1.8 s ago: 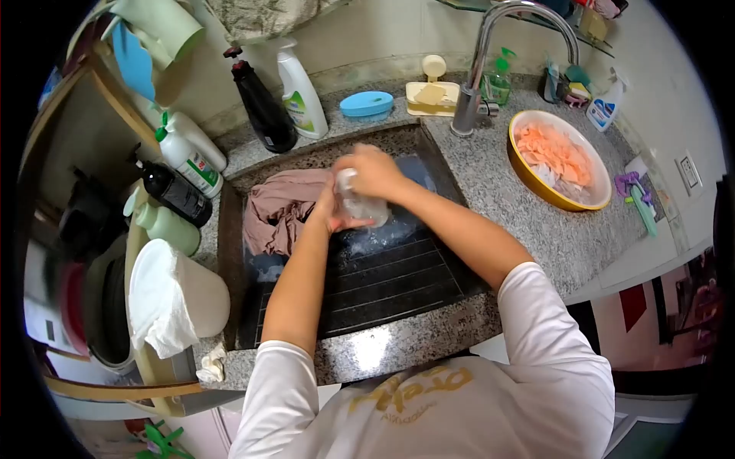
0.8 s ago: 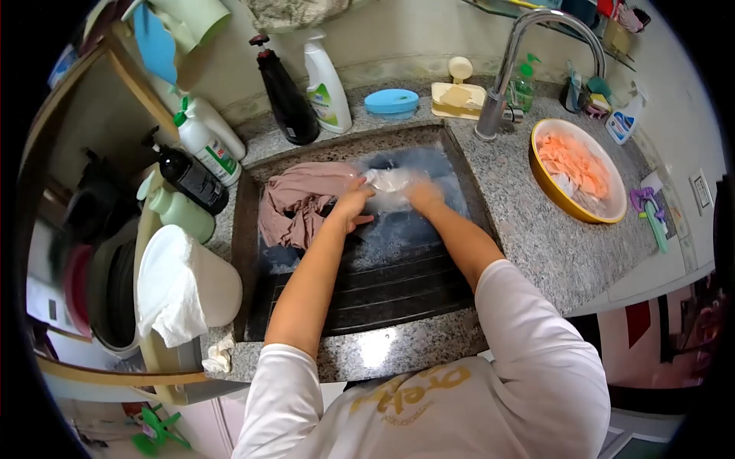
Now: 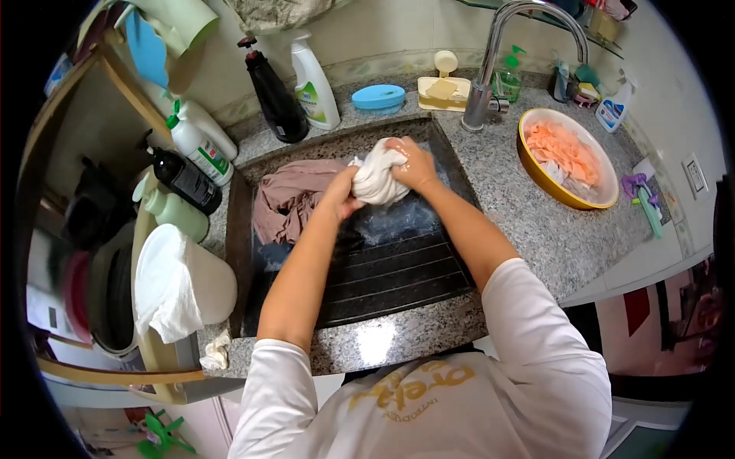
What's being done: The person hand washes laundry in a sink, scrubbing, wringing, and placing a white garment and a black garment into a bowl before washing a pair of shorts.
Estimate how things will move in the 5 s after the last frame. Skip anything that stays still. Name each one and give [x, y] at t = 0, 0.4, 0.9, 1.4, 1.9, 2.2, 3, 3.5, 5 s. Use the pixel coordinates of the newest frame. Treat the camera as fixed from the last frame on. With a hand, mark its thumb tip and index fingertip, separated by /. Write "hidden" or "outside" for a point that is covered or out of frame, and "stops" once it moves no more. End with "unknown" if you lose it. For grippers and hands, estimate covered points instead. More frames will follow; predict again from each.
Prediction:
white garment: [378, 176] [379, 181] [345, 178] [374, 187] [361, 190] [338, 181] [369, 184] [324, 191] [371, 181]
left hand: [359, 161]/[369, 164] [355, 182]/[350, 180] [340, 155]/[356, 151] [352, 182]/[352, 181] [347, 177]/[350, 183] [340, 163]/[357, 161] [347, 182]/[344, 181] [342, 161]/[359, 155] [355, 174]/[358, 175]
right hand: [392, 163]/[387, 148] [398, 190]/[390, 178] [314, 233]/[309, 222] [390, 176]/[391, 160] [359, 177]/[357, 165] [308, 215]/[295, 198] [387, 181]/[379, 172] [329, 202]/[316, 191] [386, 164]/[381, 150]

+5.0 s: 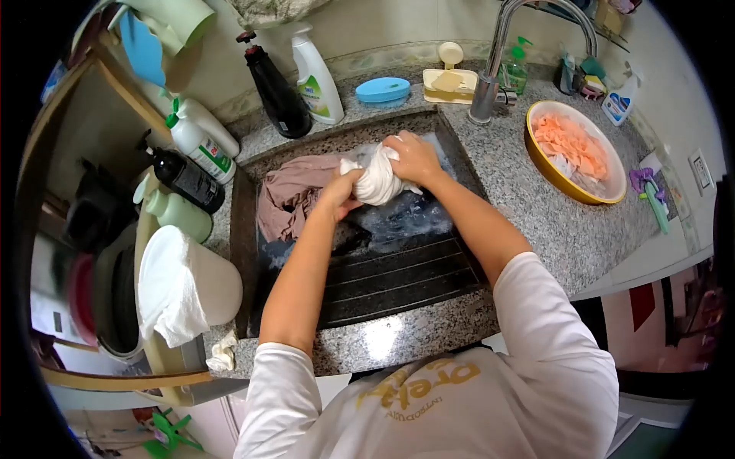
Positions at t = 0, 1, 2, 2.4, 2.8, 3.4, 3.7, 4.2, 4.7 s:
white garment: [377, 176] [335, 187] [325, 194] [367, 179] [375, 181] [346, 175] [369, 175] [371, 176] [334, 171]
left hand: [361, 169]/[363, 170] [349, 159]/[362, 153] [322, 184]/[325, 176] [353, 162]/[364, 160] [349, 180]/[342, 175] [341, 152]/[359, 150] [349, 159]/[364, 160] [344, 181]/[340, 180] [346, 158]/[358, 151]
right hand: [392, 158]/[387, 144] [339, 192]/[331, 183] [330, 202]/[314, 195] [371, 167]/[364, 145] [401, 183]/[387, 174] [318, 226]/[306, 222] [380, 161]/[373, 146] [398, 177]/[393, 171] [326, 213]/[314, 204]

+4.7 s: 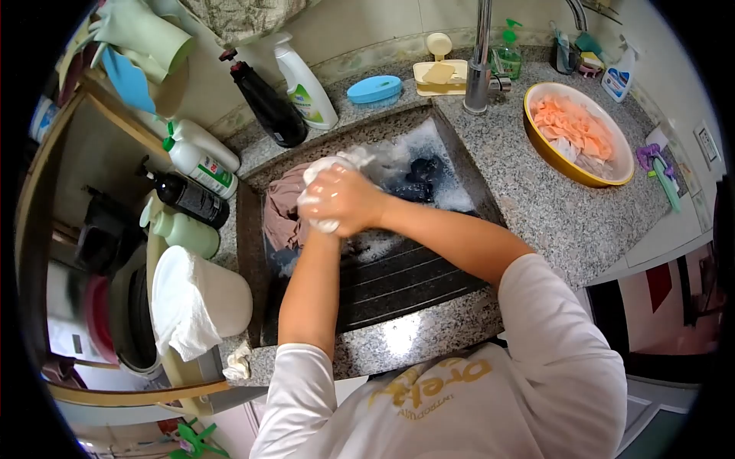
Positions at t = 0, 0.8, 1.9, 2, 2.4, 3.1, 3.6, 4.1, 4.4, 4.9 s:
white garment: [328, 178] [370, 180] [386, 202] [398, 221] [425, 251] [472, 140] [600, 127] [604, 146] stops
black garment: [418, 180] [418, 180] [418, 180] [418, 180] [418, 180] [418, 180] [418, 180] [349, 233] [344, 224] [352, 241]
left hand: [341, 163]/[353, 154] [338, 188]/[335, 184] [375, 174]/[376, 179] [396, 199]/[386, 204] [424, 268]/[414, 259] [396, 201]/[388, 183] [332, 228]/[329, 214] [351, 237]/[353, 210] [307, 257]/[311, 232] [319, 257]/[319, 225]
right hand: [324, 220]/[310, 214] [398, 172]/[390, 159] [381, 163]/[367, 177] [381, 184]/[370, 195] [388, 244]/[392, 239] [504, 80]/[496, 84] [609, 113]/[618, 106] [433, 183]/[422, 166] [398, 211]/[393, 178] [388, 261]/[377, 238]

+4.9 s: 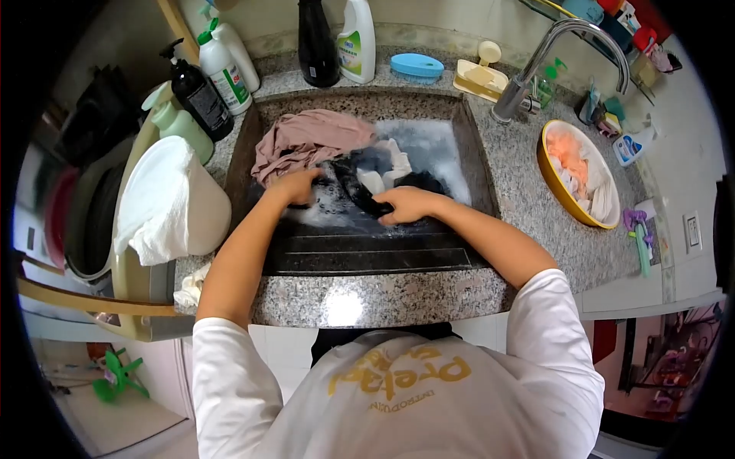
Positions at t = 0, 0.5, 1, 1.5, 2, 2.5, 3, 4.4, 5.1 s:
black garment: [358, 189] [361, 186] [382, 189] [375, 178] [372, 175] [393, 171] [408, 180] [363, 171] [336, 164]
dusty pink garment: [304, 141] [304, 141] [309, 143] [293, 128] [279, 133] [273, 139] [267, 155] stops
left hand: [309, 200]/[319, 170] [395, 224]/[401, 214] [329, 168]/[321, 130] [270, 102]/[271, 100] [254, 109]/[248, 99] [288, 145]/[283, 127] [307, 178]/[307, 171] [287, 114]/[298, 113] [295, 114]/[290, 92]
right hand: [381, 222]/[375, 199] [404, 216]/[406, 202] [421, 192]/[422, 181] [433, 181]/[437, 162] [431, 192]/[429, 160] [359, 183]/[357, 154] [418, 185]/[415, 172] [421, 148]/[432, 135] [396, 176]/[392, 150]

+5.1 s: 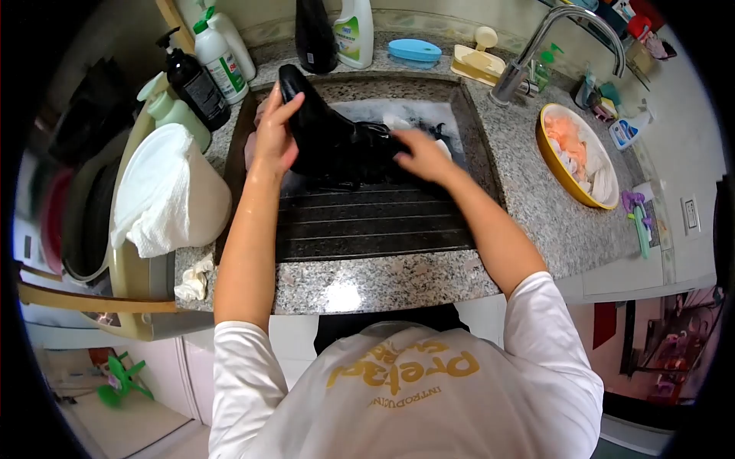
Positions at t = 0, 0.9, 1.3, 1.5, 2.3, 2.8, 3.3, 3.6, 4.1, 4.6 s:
black garment: [342, 143] [375, 160] [370, 166] [355, 149] [347, 156] [353, 164] [367, 166] [355, 160] [391, 127] [389, 153]
left hand: [298, 96]/[291, 75] [371, 178]/[371, 143] [344, 165]/[357, 136] [320, 142]/[328, 107] [346, 191]/[353, 175] [393, 194]/[372, 205] [324, 174]/[322, 156] [310, 124]/[312, 117] [317, 72]/[327, 63] [351, 140]/[338, 135]
right hand: [398, 158]/[393, 132] [399, 163]/[406, 153] [401, 155]/[395, 141] [402, 170]/[403, 158] [404, 181]/[401, 171] [404, 171]/[409, 159] [443, 122]/[447, 118] [427, 167]/[427, 143] [481, 73]/[453, 56] [469, 106]/[461, 106]

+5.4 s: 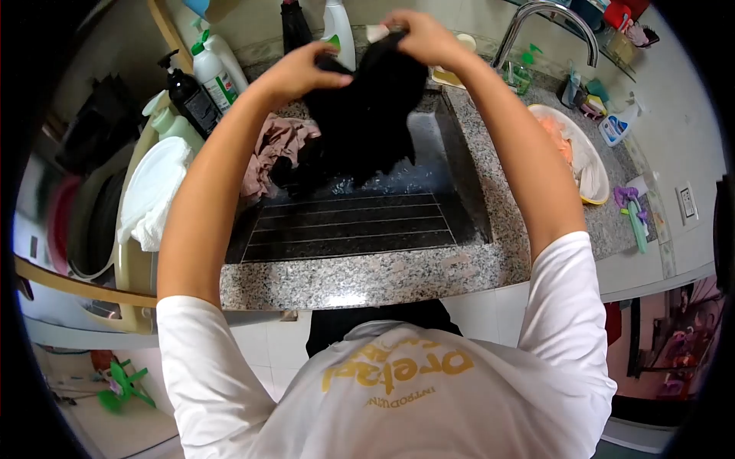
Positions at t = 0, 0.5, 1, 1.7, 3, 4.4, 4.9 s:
black garment: [362, 115] [365, 87] [368, 60] [362, 79] [406, 149] [400, 162] [367, 143]

